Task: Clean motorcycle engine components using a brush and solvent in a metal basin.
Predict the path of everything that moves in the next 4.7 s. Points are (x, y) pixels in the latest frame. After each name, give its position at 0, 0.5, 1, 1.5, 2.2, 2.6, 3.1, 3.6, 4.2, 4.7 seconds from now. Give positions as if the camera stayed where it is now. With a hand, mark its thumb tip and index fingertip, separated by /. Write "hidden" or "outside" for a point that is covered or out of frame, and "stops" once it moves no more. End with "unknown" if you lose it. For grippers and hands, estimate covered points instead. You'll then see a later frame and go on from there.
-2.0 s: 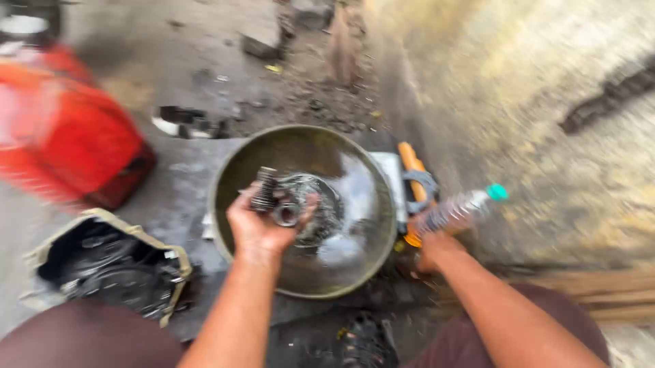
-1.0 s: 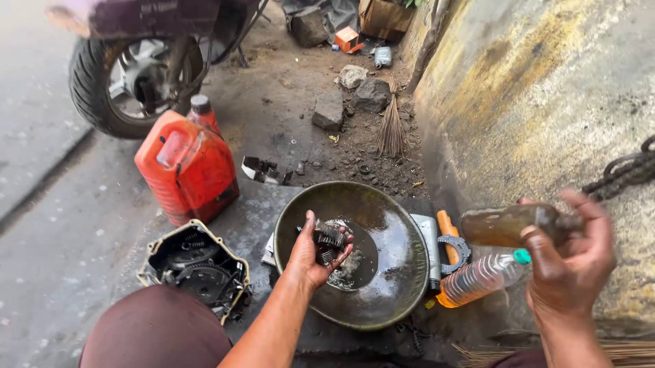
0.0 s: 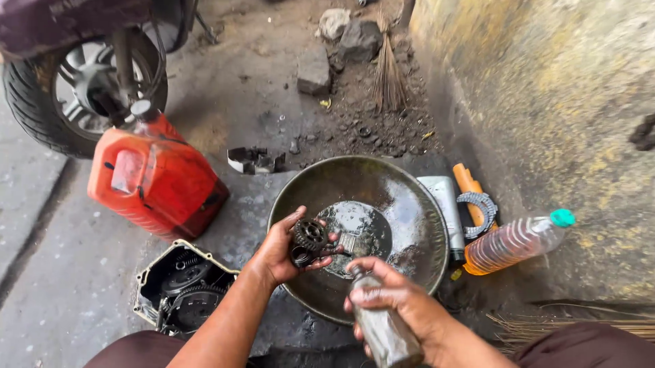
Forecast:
bunch of dark metal gears: (308, 242) (318, 248) (327, 256) (342, 248) (343, 252) (347, 235) (350, 246) (346, 237) (343, 229) (339, 228)
small grimy solvent bottle: (383, 322) (377, 315) (373, 321) (381, 306) (377, 307) (383, 307) (381, 308) (393, 287) (376, 307) (375, 314)
left hand: (301, 206)/(323, 223) (323, 223)/(333, 236) (337, 228)/(346, 244) (338, 221)/(359, 229) (348, 222)/(365, 227) (340, 217)/(355, 214) (346, 214)/(354, 222) (335, 211)/(348, 220) (332, 213)/(353, 212) (333, 210)/(345, 212)
right hand: (355, 303)/(346, 274) (347, 296)/(342, 273) (349, 302)/(342, 277) (354, 289)/(348, 268) (358, 283)/(354, 261) (360, 281)/(353, 260) (361, 282)/(355, 257) (366, 270)/(357, 251) (356, 277)/(346, 255) (351, 290)/(344, 265)

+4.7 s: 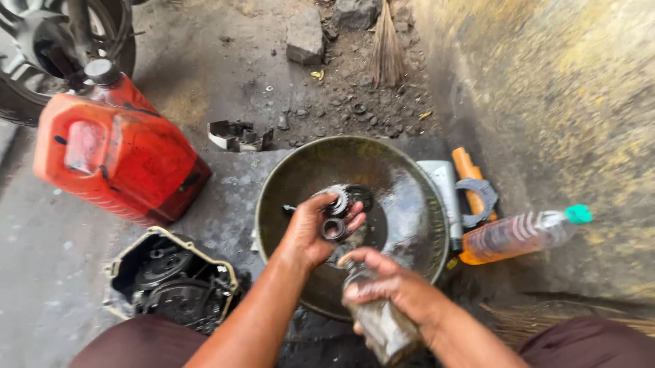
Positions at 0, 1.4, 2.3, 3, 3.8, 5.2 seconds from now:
bunch of dark metal gears: (335, 215) (365, 198) (303, 236) (323, 242) (330, 243) (341, 189)
small grimy solvent bottle: (380, 315) (515, 225) (385, 315) (380, 318) (390, 306) (441, 240)
left hand: (329, 195)/(342, 198) (378, 192)/(366, 187) (326, 203)/(332, 223) (343, 211)/(344, 219) (347, 208)/(345, 217) (317, 164)/(355, 175)
right hand: (354, 289)/(344, 258) (503, 196)/(484, 164) (363, 287)/(349, 253) (359, 288)/(344, 259) (378, 274)/(367, 245) (418, 241)/(444, 206)

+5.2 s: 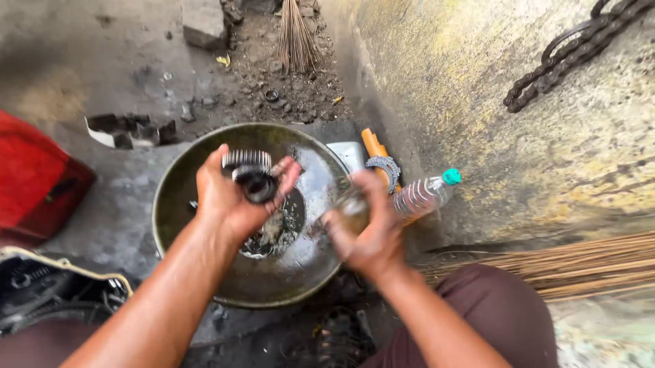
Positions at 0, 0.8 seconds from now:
bunch of dark metal gears: (252, 175) (207, 170)
small grimy solvent bottle: (350, 213) (376, 250)
left hand: (222, 150)/(266, 159) (176, 139)/(217, 148)
right hand: (330, 217)/(350, 180) (369, 245)/(384, 216)

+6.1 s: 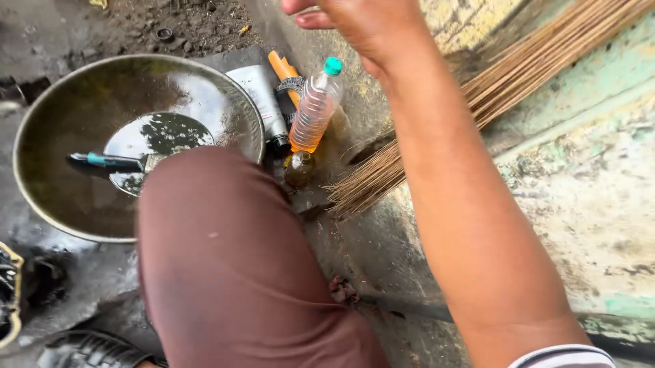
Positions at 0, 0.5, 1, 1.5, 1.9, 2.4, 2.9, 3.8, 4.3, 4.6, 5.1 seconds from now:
left hand: (68, 272)/(64, 252) outside outside outside outside (2, 288)/outside outside (15, 227)/outside (138, 194)/(115, 192) outside (18, 306)/(16, 270)
right hand: outside (256, 12)/outside (271, 97)/(273, 66) (263, 101)/(262, 67) (277, 104)/(281, 73) (261, 102)/(268, 75) (273, 94)/(277, 67) (286, 75)/(292, 48) (304, 84)/(309, 58) (276, 85)/(280, 57) (247, 93)/(253, 66)

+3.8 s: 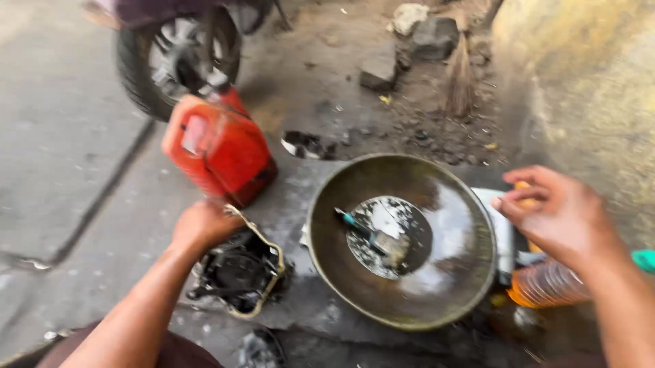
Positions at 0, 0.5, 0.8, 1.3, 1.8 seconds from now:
left hand: (243, 219)/(226, 218) (322, 235)/(306, 224) (201, 248)/(210, 239) (218, 273)/(226, 246) (208, 274)/(207, 277)
right hand: (500, 202)/(512, 178) (496, 202)/(511, 180) (474, 198)/(487, 173) (448, 197)/(460, 175) (451, 199)/(463, 177)

